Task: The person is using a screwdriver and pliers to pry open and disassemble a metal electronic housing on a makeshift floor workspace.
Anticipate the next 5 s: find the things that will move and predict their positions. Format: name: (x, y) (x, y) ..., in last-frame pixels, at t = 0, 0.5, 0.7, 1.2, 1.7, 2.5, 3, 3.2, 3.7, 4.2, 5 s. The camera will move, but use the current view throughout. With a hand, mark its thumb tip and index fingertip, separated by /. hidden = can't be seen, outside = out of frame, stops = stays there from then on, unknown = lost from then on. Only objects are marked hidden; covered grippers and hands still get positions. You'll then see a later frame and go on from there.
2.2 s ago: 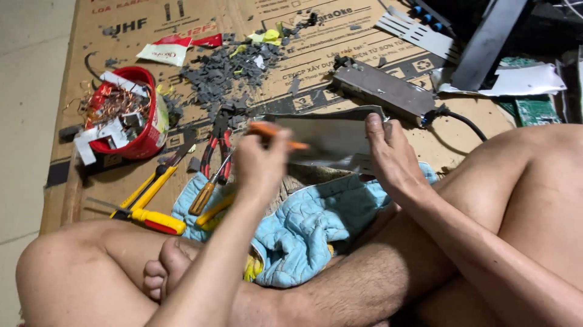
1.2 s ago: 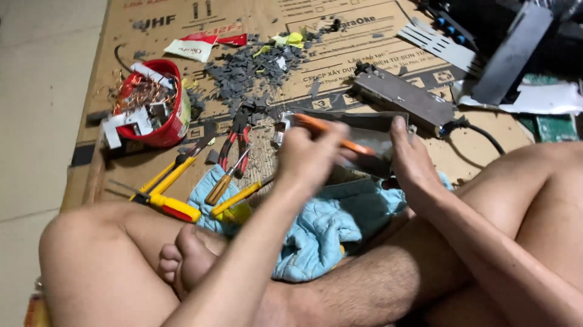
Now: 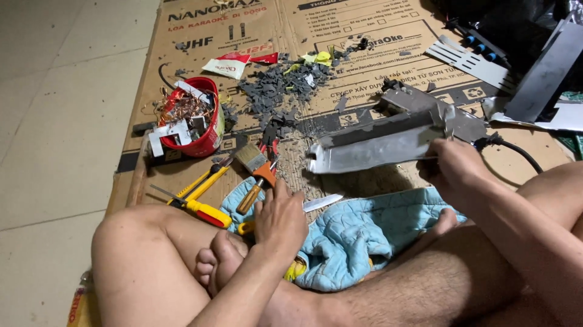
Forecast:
open silver metal housing shell: (378, 144) (378, 161) (381, 162) (355, 164) (343, 194) stops
paintbrush with orange handle: (261, 168) (261, 156) stops
knife with yellow handle: (296, 211) (259, 199) (280, 162) (286, 182) (275, 184) (260, 186) (277, 194) (271, 173) (277, 142) (266, 158) (278, 187)
left hand: (297, 216)/(301, 200) (279, 183)/(274, 173) (282, 162)/(284, 156) (317, 168)/(308, 174) (291, 186)/(286, 183) (289, 180)/(282, 188) (310, 193)/(300, 206) (299, 179)/(294, 183) (311, 173)/(314, 171) (300, 175)/(309, 175) (316, 193)/(326, 195)
right hand: (432, 152)/(424, 150) (411, 159)/(416, 173) (361, 178)/(369, 191) (378, 183)/(375, 172) (372, 189)/(366, 192) (373, 193)/(365, 185) (374, 194)/(366, 188) (375, 192)/(366, 188) (373, 193)/(365, 189) (371, 193)/(365, 193) (374, 209)/(362, 184)

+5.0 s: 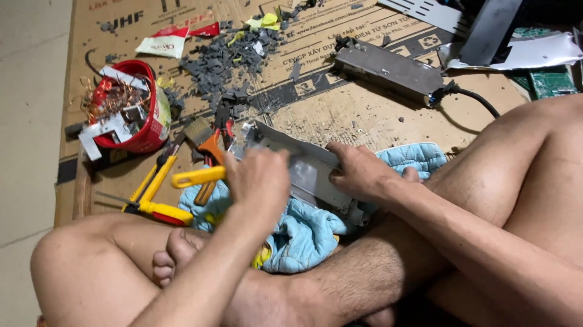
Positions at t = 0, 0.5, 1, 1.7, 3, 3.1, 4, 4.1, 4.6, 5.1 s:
open silver metal housing shell: (303, 171) (303, 169) (305, 159) (299, 148) (290, 152) (290, 152) (296, 132) (291, 135) (290, 146) (293, 139)
knife with yellow handle: (232, 172) (231, 173) (245, 181) (253, 192) (251, 185) (255, 191) (217, 219) (214, 218) stops
left hand: (274, 172)/(287, 172) (274, 172)/(286, 172) (291, 172)/(292, 180) (296, 180)/(298, 191) (294, 182)/(301, 181) (299, 186)/(307, 186) (271, 183)/(276, 175) (268, 188)/(271, 185) (265, 192)/(265, 195) (264, 190)/(265, 191)
right hand: (335, 180)/(322, 156) (335, 182)/(318, 166) (340, 117)/(334, 154) (345, 109)/(332, 146) (343, 108)/(321, 142) (343, 107)/(322, 141) (325, 139)/(328, 140) (334, 126)/(339, 107) (325, 147)/(346, 142) (359, 131)/(361, 122)

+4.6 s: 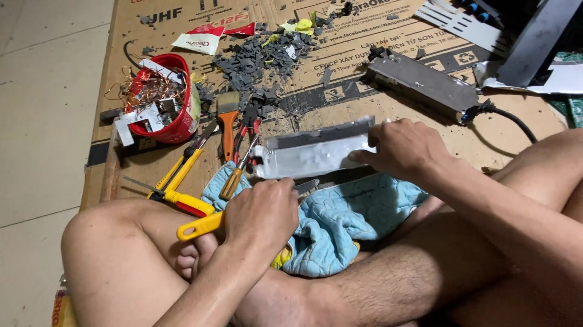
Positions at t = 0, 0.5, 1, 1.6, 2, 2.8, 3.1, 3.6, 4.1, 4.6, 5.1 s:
open silver metal housing shell: (317, 151) (319, 144) (321, 129) (313, 133) (313, 132) (311, 130) (315, 126) (318, 124) (318, 127) (319, 128) (314, 130)
knife with yellow handle: (241, 213) (240, 212) (249, 178) (270, 184) (266, 190) (268, 168) (281, 131) (291, 126) (289, 131) (282, 130) (270, 152)
left hand: (292, 194)/(290, 197) (292, 193)/(291, 194) (297, 170)/(293, 172) (303, 184)/(308, 187) (301, 186)/(305, 192) (300, 170)/(300, 178) (311, 155)/(315, 161) (321, 155)/(322, 161) (322, 156)/(320, 165) (315, 153)/(318, 159) (309, 173)/(309, 171)
right hand: (353, 154)/(374, 151) (388, 141)/(390, 132) (363, 154)/(374, 146) (361, 154)/(362, 158) stops

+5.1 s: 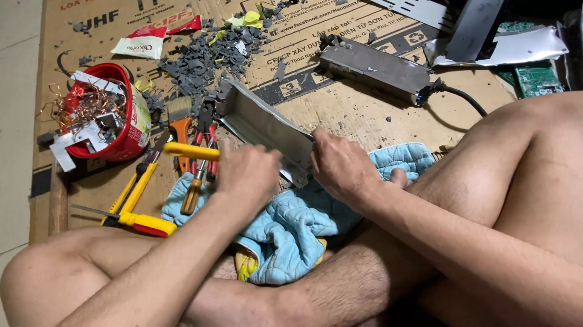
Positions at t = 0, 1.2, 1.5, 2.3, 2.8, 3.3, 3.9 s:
knife with yellow handle: (228, 156) (238, 148) (236, 145) (232, 142) (222, 157) (230, 168) (228, 164)
left hand: (272, 173)/(272, 171) (287, 168)/(280, 166) (280, 165)/(272, 169) (284, 164)/(275, 160) (276, 167)/(266, 166) (285, 177)/(276, 175) (278, 178)/(269, 178)

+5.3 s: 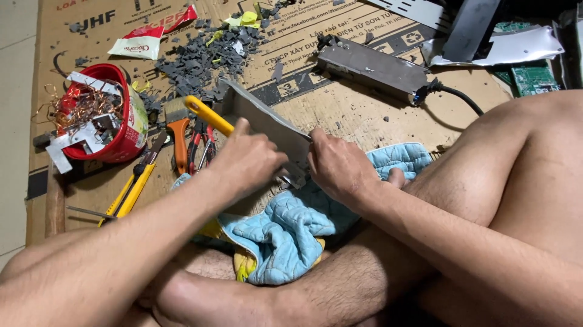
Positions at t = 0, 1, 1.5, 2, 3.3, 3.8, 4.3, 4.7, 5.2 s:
knife with yellow handle: (239, 137) (234, 178) (226, 180) (224, 181) (216, 178) (234, 120) (248, 126) (249, 132) (202, 167)
left hand: (283, 174)/(276, 171) (283, 182)/(276, 186) (278, 181)/(272, 186) (268, 176)/(264, 185) (261, 174)/(257, 181) (269, 155)/(266, 154) (286, 170)/(277, 166) (291, 171)/(283, 169) (250, 165)/(245, 170)
right hand: (312, 146)/(315, 153) (309, 144)/(315, 153) (311, 145)/(316, 151) (312, 145)/(318, 152) (311, 146)/(316, 151) (312, 147)/(315, 152) (310, 148)/(317, 152) (309, 146)/(314, 151) (305, 157)/(313, 150)

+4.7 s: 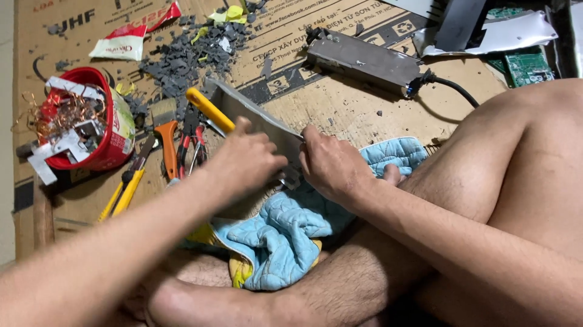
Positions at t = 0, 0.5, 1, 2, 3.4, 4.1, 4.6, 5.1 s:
open silver metal housing shell: (260, 125) (254, 129) (277, 118) (233, 140) (275, 126) (281, 127) (270, 125) (273, 120)
knife with yellow handle: (240, 134) (193, 173) (197, 206) (160, 229) (153, 234) (154, 233) (151, 230) hidden
left hand: (285, 172)/(276, 170) (243, 168)/(237, 172) (267, 173)/(252, 181) (207, 185)/(207, 188) (195, 189)/(202, 192) (198, 191)/(204, 192) (186, 188)/(184, 176) (242, 153)/(248, 139)
right hand: (302, 147)/(307, 151) (298, 158)/(306, 150) (319, 116)/(343, 121) (242, 170)/(257, 158) (308, 128)/(307, 120) (311, 131)/(315, 131) (323, 103)/(324, 120) (330, 131)/(334, 136)

